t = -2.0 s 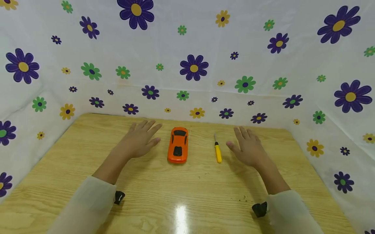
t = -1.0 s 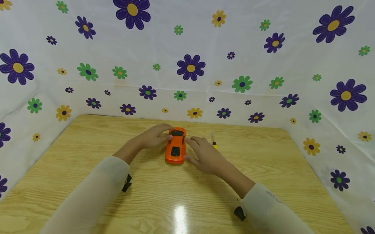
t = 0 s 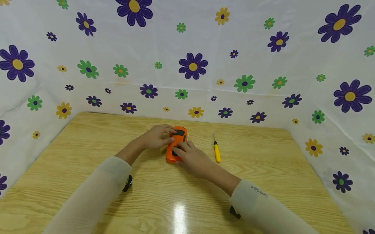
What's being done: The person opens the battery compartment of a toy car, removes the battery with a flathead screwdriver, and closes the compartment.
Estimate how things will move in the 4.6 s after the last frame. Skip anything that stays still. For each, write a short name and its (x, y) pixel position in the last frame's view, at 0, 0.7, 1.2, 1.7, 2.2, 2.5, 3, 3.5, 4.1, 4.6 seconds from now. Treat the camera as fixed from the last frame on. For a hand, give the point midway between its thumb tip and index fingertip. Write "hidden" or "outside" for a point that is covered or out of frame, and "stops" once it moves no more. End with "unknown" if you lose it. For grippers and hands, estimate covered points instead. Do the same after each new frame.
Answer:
orange toy car: (176, 144) (176, 146) (176, 146) (176, 146) (177, 148) (178, 149) (178, 150) (177, 153) (176, 166) (175, 166)
left hand: (177, 136) (173, 141) (170, 140) (171, 142) (170, 149) (170, 150) (169, 150) (167, 154) (165, 166) (165, 167)
right hand: (175, 155) (184, 156) (179, 158) (179, 156) (187, 153) (189, 152) (190, 154) (190, 158) (191, 171) (191, 171)

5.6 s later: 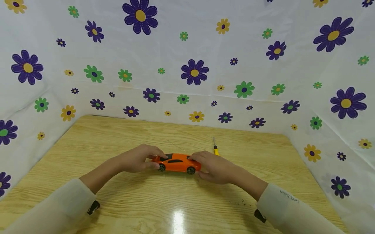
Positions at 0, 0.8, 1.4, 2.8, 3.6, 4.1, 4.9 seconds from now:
orange toy car: (177, 163) (178, 159) (179, 155) (178, 152) stops
black battery cover: hidden hidden hidden (178, 154) (179, 148) stops
left hand: (165, 161) (165, 156) (166, 150) (161, 146) (162, 140) (161, 139) (167, 143)
right hand: (193, 164) (193, 160) (194, 155) (199, 148) (199, 144) (199, 145) (193, 144)

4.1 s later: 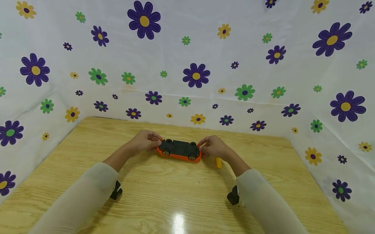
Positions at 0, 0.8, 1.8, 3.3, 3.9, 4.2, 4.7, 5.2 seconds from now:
orange toy car: (179, 150) (180, 150) (180, 151) (181, 157) stops
left hand: (163, 141) (168, 144) (170, 150) (176, 154) (175, 154) (176, 146) (177, 147) (178, 149)
right hand: (201, 147) (194, 146) (190, 161) (183, 170) stops

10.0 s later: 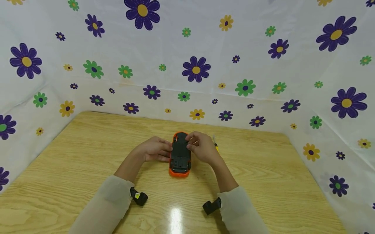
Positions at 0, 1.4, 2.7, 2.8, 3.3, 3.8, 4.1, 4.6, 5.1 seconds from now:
black battery cover: (181, 149) (200, 136) (200, 140) stops
right hand: (187, 143) (206, 130) (204, 134) (204, 134) (205, 135) (204, 133) (209, 133) (216, 141) (216, 147)

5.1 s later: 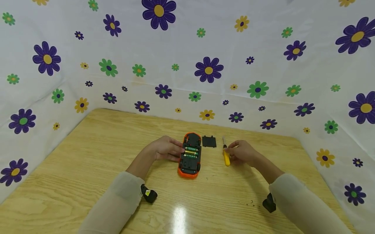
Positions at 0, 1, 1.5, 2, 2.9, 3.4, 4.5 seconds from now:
yellow-handled screwdriver: (226, 151) (228, 147) (228, 144) (225, 144) (221, 147) (216, 148) (206, 145)
right hand: (226, 148) (226, 145) (227, 142) (224, 142) (220, 147) (216, 149) (209, 144)

